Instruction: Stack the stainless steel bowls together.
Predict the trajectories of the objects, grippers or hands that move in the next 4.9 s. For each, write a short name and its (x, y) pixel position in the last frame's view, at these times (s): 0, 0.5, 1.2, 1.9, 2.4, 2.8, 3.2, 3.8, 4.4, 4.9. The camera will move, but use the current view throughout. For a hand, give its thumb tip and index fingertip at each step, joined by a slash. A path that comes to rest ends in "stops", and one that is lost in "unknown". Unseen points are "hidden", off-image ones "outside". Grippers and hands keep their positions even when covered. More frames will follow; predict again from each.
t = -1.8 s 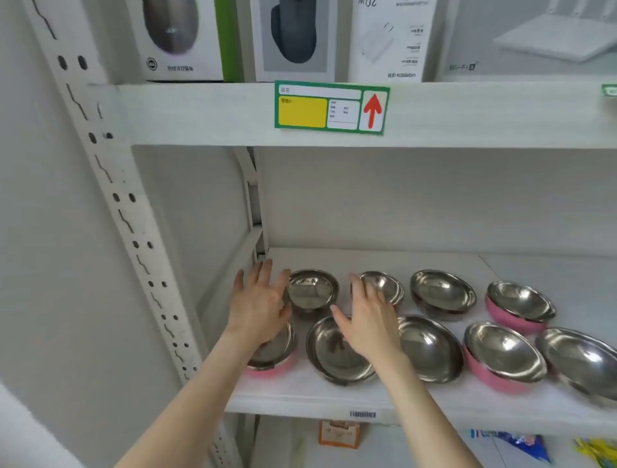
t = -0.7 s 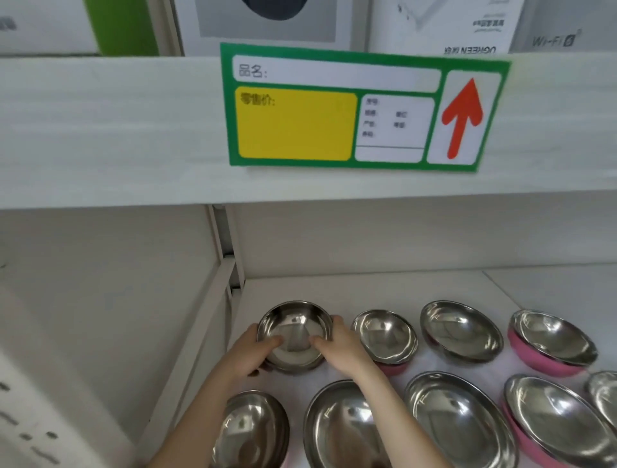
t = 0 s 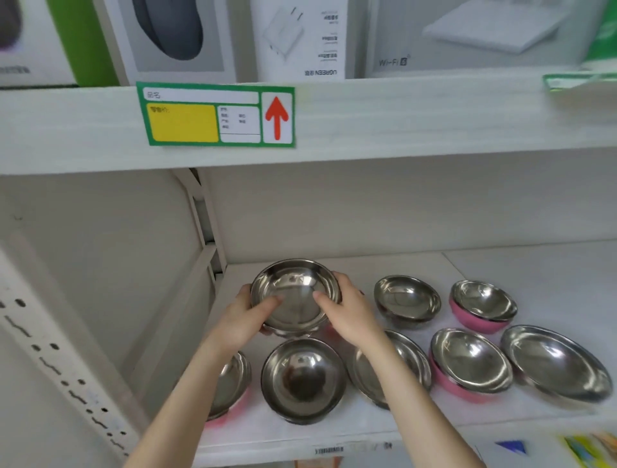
stainless steel bowl: (295, 296) (399, 323) (570, 342) (547, 354) (564, 358) (565, 367) stops
left hand: (282, 291)/(272, 289) (393, 321)/(369, 316) (598, 347)/(528, 325) (569, 352)/(516, 339) (580, 368)/(532, 349) (571, 419)/(525, 372) outside/(403, 419) (273, 401)/(248, 370) (284, 378)/(259, 345) (293, 381)/(264, 350)
right hand: (315, 288)/(323, 272) (431, 310)/(425, 292) (611, 330)/(592, 310) (582, 345)/(571, 345) (609, 353)/(592, 327) outside (579, 437)/(567, 381) (350, 401)/(373, 369) (316, 395)/(345, 385) (318, 394)/(336, 381)

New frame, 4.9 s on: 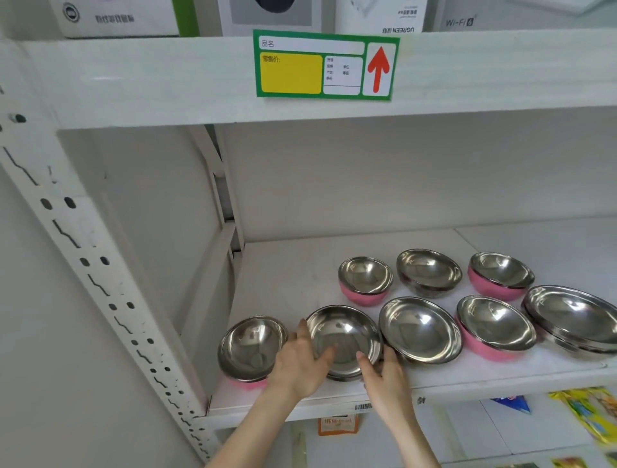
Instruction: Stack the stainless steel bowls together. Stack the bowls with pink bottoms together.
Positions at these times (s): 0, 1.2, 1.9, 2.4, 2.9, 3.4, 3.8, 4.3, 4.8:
stainless steel bowl: (341, 342) (523, 327) (616, 294) (596, 309) stops
left hand: (335, 342)/(301, 317) (520, 357)/(480, 316) outside/(588, 283) (616, 316)/(607, 300) outside/(568, 310) (598, 411)/(518, 343) (490, 303)/(449, 256) (439, 260)/(404, 240) (432, 264)/(405, 265)
right hand: (357, 353)/(370, 343) (556, 333)/(546, 305) outside (607, 311)/(594, 309) outside outside (530, 290)/(536, 255) (446, 257)/(457, 240) (438, 267)/(447, 257)

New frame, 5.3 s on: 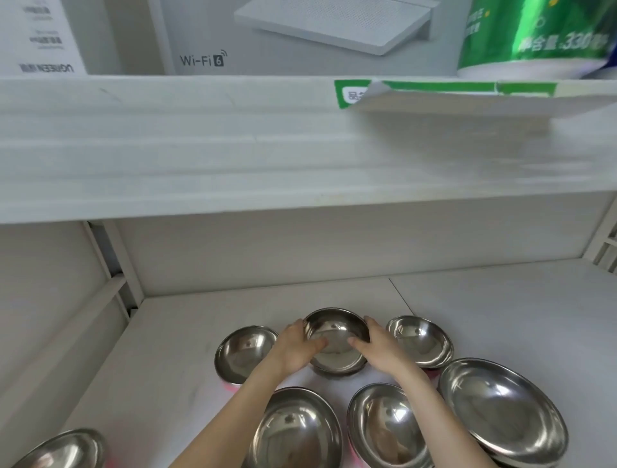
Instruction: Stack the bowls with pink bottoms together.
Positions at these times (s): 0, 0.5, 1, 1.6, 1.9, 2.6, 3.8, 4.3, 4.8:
stainless steel bowl: (335, 341) (357, 320) (476, 338) (505, 394) (508, 402) (513, 414) stops
stainless steel bowl: (294, 433) (294, 433) (294, 433) (294, 433) (294, 433) (294, 433) (294, 433) (284, 439) (274, 446)
left hand: (328, 336)/(313, 326) (345, 317)/(338, 304) (475, 349)/(449, 318) (544, 411)/(468, 367) (534, 423)/(523, 388) (553, 466)/(476, 389) outside/(228, 467) unknown
right hand: (349, 336)/(365, 313) (373, 310)/(387, 283) (495, 328)/(490, 295) (525, 382)/(508, 357) (515, 388)/(504, 368) (549, 446)/(535, 397) outside unknown

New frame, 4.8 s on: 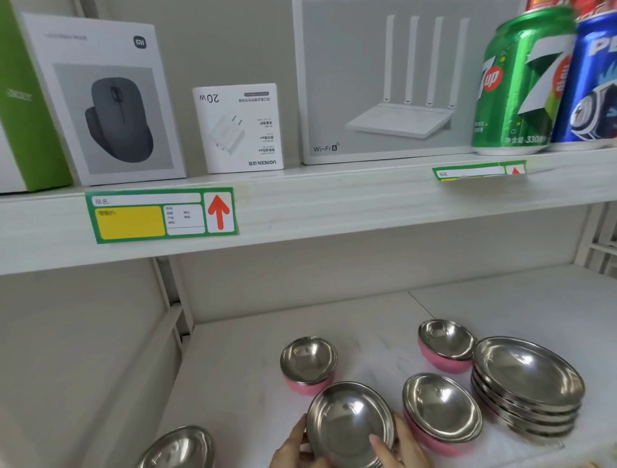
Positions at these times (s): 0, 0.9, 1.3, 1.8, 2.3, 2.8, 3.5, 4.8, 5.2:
stainless steel bowl: (351, 425) (412, 398) (486, 383) (534, 355) (512, 364) (510, 363) (516, 361) stops
left hand: (342, 445)/(324, 406) (409, 429)/(384, 381) (494, 413)/(474, 364) (558, 376)/(559, 351) (539, 384)/(523, 359) (538, 377)/(498, 359) (532, 439)/(475, 403) (296, 367)/(267, 338) (299, 367)/(288, 356)
right hand: (357, 456)/(367, 411) (444, 398)/(437, 378) (536, 381)/(509, 371) (567, 346)/(563, 354) (547, 355)/(546, 363) (557, 359)/(555, 364) (587, 404)/(561, 351) (320, 350)/(335, 324) (319, 358)/(324, 349)

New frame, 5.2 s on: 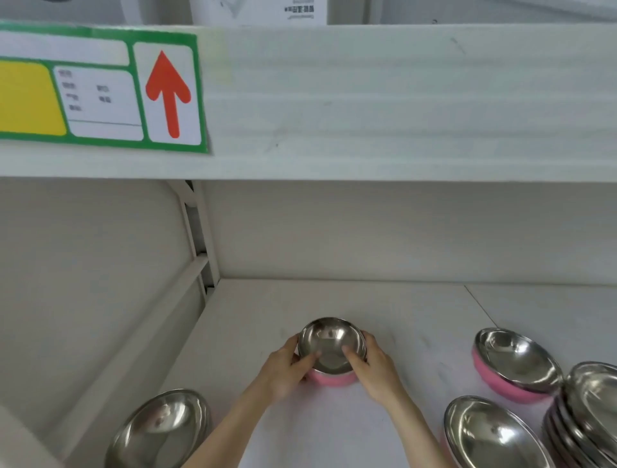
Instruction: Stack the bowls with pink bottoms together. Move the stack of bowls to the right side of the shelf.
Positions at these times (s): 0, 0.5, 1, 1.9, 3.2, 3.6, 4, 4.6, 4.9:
pink-bottomed steel bowl: (332, 351) (341, 348) (410, 348) (500, 426) (506, 456) stops
pink-bottomed steel bowl: (159, 432) (159, 432) (159, 432) (159, 432) (159, 432) (159, 432) (159, 432) (167, 442) (172, 443)
left hand: (319, 351)/(309, 334) (329, 347)/(317, 330) (398, 353)/(374, 326) (491, 422)/(452, 382) outside outside outside/(108, 458) (140, 435)/(124, 397) (144, 439)/(138, 400)
right hand: (344, 345)/(351, 334) (357, 341)/(362, 328) (431, 340)/(431, 321) (533, 425)/(538, 381) outside outside outside/(266, 450) (184, 440)/(200, 407) (192, 438)/(203, 407)

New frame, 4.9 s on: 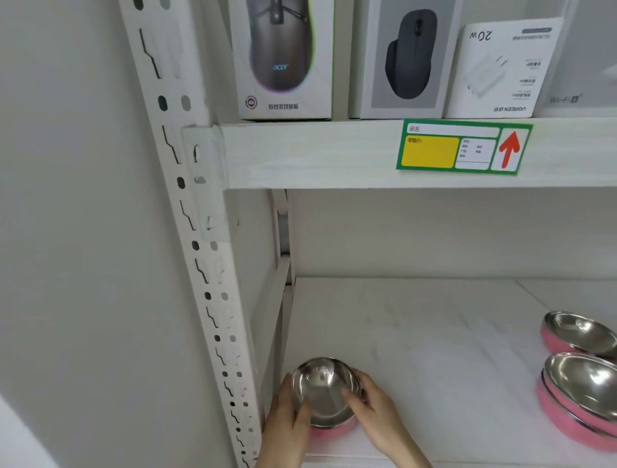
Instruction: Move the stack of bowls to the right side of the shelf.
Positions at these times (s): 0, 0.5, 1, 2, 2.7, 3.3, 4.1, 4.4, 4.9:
pink-bottomed steel bowl: (326, 396) (367, 398) (501, 392) (609, 375) outside stops
left hand: (310, 390)/(289, 365) (351, 395)/(329, 363) (485, 386)/(443, 348) (608, 363)/(543, 334) outside/(576, 355) outside outside (612, 294)/(576, 262) (580, 321)/(537, 300)
right hand: (342, 391)/(342, 370) (386, 393)/(385, 369) (530, 385)/(515, 354) outside outside outside outside outside (598, 317)/(579, 304)

